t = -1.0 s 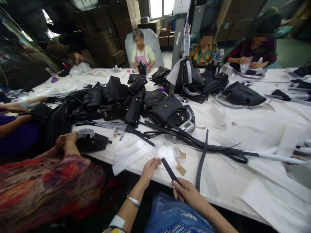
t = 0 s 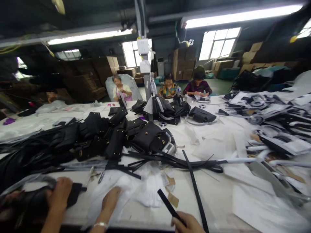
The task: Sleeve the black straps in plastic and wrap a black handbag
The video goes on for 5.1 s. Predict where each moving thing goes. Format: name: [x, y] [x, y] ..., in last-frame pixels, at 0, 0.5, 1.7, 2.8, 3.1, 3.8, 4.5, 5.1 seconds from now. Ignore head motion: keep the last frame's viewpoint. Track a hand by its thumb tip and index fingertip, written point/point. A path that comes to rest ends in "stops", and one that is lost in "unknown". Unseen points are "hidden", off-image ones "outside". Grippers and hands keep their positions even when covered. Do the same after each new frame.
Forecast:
black leather strap: [187, 227] [174, 226] [181, 212] outside [183, 228] [177, 215] [164, 202] [153, 195]
clear plastic sleeve: [121, 189] [144, 206] [155, 225] [150, 206] [154, 205] [129, 189] [141, 190] [135, 184]
left hand: [124, 189]/[122, 191] [144, 199]/[146, 194] [159, 216]/[160, 214] [149, 199]/[149, 200] [158, 205]/[159, 205] [143, 197]/[143, 198] [148, 196]/[149, 196] [149, 200]/[156, 197]
right hand: [170, 217]/[171, 225] [157, 225]/[154, 212] [170, 204]/[164, 201] [175, 228]/outside [169, 218]/outside [176, 219]/[166, 193] [170, 210]/[163, 188] [173, 212]/[165, 191]

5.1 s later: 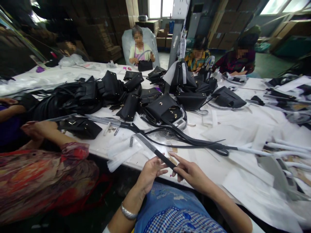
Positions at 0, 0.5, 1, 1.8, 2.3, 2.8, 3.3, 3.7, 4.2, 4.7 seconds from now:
black leather strap: [158, 153] [145, 151] [114, 190] [144, 173] [129, 131] [124, 125] stops
clear plastic sleeve: [145, 142] [144, 151] [115, 189] [145, 173] [129, 131] [106, 121] stops
black leather strap: hidden hidden hidden hidden hidden hidden [168, 143] [164, 156] [162, 169] [161, 181]
clear plastic sleeve: hidden hidden hidden hidden hidden hidden [124, 151] [124, 150] [133, 150] [145, 159]
left hand: [157, 155]/[162, 155] [130, 150]/[141, 148] [94, 206]/[108, 194] [121, 181]/[136, 175] [91, 115]/[91, 115] [111, 129]/[113, 128] [129, 151]/[130, 150] [127, 151]/[127, 151] [137, 143]/[137, 144] [147, 163]/[146, 156]
right hand: [176, 168]/[171, 153] [180, 182]/[169, 165] [148, 211]/[133, 190] unknown

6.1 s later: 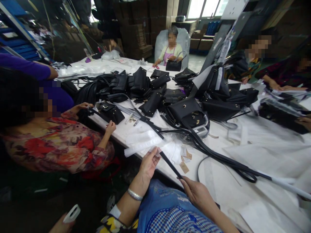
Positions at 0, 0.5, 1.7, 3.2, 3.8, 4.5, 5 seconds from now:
black leather strap: [193, 192] [194, 191] [196, 198] [182, 176] [179, 169] [165, 143] [177, 153]
clear plastic sleeve: [156, 154] [157, 155] [158, 156] [158, 151] [149, 142] [161, 140] [176, 152]
left hand: [156, 149]/[156, 148] [157, 149]/[157, 149] [157, 151]/[157, 152] [164, 159]/[165, 158] [161, 150]/[160, 148] [172, 147]/[174, 148] [177, 160]/[185, 164]
right hand: [181, 181]/[178, 179] [182, 181]/[179, 179] [183, 190]/[180, 188] [174, 174]/[172, 153] [186, 168]/[178, 155] [183, 151]/[176, 144] [174, 148]/[172, 134]

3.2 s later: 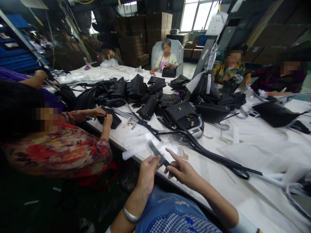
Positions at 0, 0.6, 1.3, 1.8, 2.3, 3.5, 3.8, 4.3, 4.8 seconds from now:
black leather strap: [177, 173] [175, 167] [161, 145] [172, 153] [160, 142] [136, 122] stops
clear plastic sleeve: [155, 150] [146, 143] [157, 143] [172, 154] [161, 144] [128, 119] stops
black leather strap: hidden hidden hidden hidden hidden [189, 136] [191, 143] [181, 170] [182, 173]
clear plastic sleeve: hidden hidden hidden hidden hidden [141, 139] [146, 134] [159, 145] [161, 153]
left hand: [159, 155]/[161, 155] [157, 147]/[156, 147] [167, 145]/[169, 146] [170, 154]/[178, 157] [132, 121]/[134, 121] [144, 141]/[144, 143] [145, 130]/[145, 133] [159, 138]/[162, 141] [161, 153]/[161, 154]
right hand: [169, 169]/[167, 150] [180, 163]/[173, 153] [177, 148]/[171, 142] [169, 145]/[166, 132] [188, 156]/[182, 151] [164, 128]/[163, 128] [167, 127]/[166, 127] [163, 152]/[163, 156] unknown

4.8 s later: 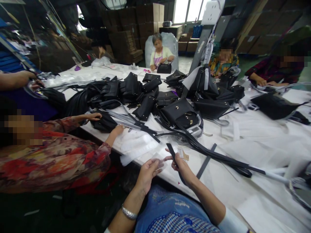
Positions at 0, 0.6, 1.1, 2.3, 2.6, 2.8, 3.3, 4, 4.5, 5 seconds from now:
black leather strap: [184, 182] [187, 187] [188, 189] [190, 191] [190, 190] [189, 189] [180, 179] [162, 182] [141, 188] [112, 187]
clear plastic sleeve: [159, 160] [153, 160] [153, 160] [155, 161] [156, 161] [157, 161] [156, 161] [109, 179] [112, 192] [107, 185]
left hand: [160, 161]/[160, 160] [154, 156]/[152, 156] [153, 156]/[151, 156] [153, 158]/[153, 158] [154, 157]/[154, 158] [156, 158]/[156, 159] [158, 164]/[159, 165] [130, 187]/[128, 184] [117, 208]/[116, 204] [90, 224]/[95, 213]

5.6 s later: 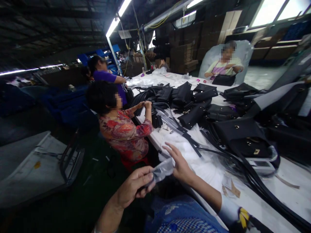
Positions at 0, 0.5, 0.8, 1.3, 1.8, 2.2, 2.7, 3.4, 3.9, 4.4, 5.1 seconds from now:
black leather strap: [160, 171] [187, 132] [174, 114] [174, 124] stops
clear plastic sleeve: [161, 170] [187, 134] [170, 113] [168, 120] stops
black leather strap: hidden hidden hidden hidden [247, 170] [235, 200] [221, 199] [209, 186] [212, 188] [213, 187] [210, 183]
clear plastic sleeve: hidden hidden hidden [175, 150] [176, 156] [177, 162] [180, 169] [182, 174] [183, 172] [187, 174] [188, 170]
left hand: [154, 174]/[155, 179] [171, 110]/[173, 108] [170, 90]/[170, 89] [172, 153]/[173, 151] unknown
right hand: [165, 163]/[163, 151] [216, 146]/[209, 142] [194, 116]/[195, 110] [205, 151]/[203, 150] [210, 149]/[206, 150] [212, 158]/[201, 166] [199, 178]/[193, 174] [193, 169]/[192, 170] [201, 174]/[200, 178] [201, 181]/[199, 182] [198, 179]/[196, 180]

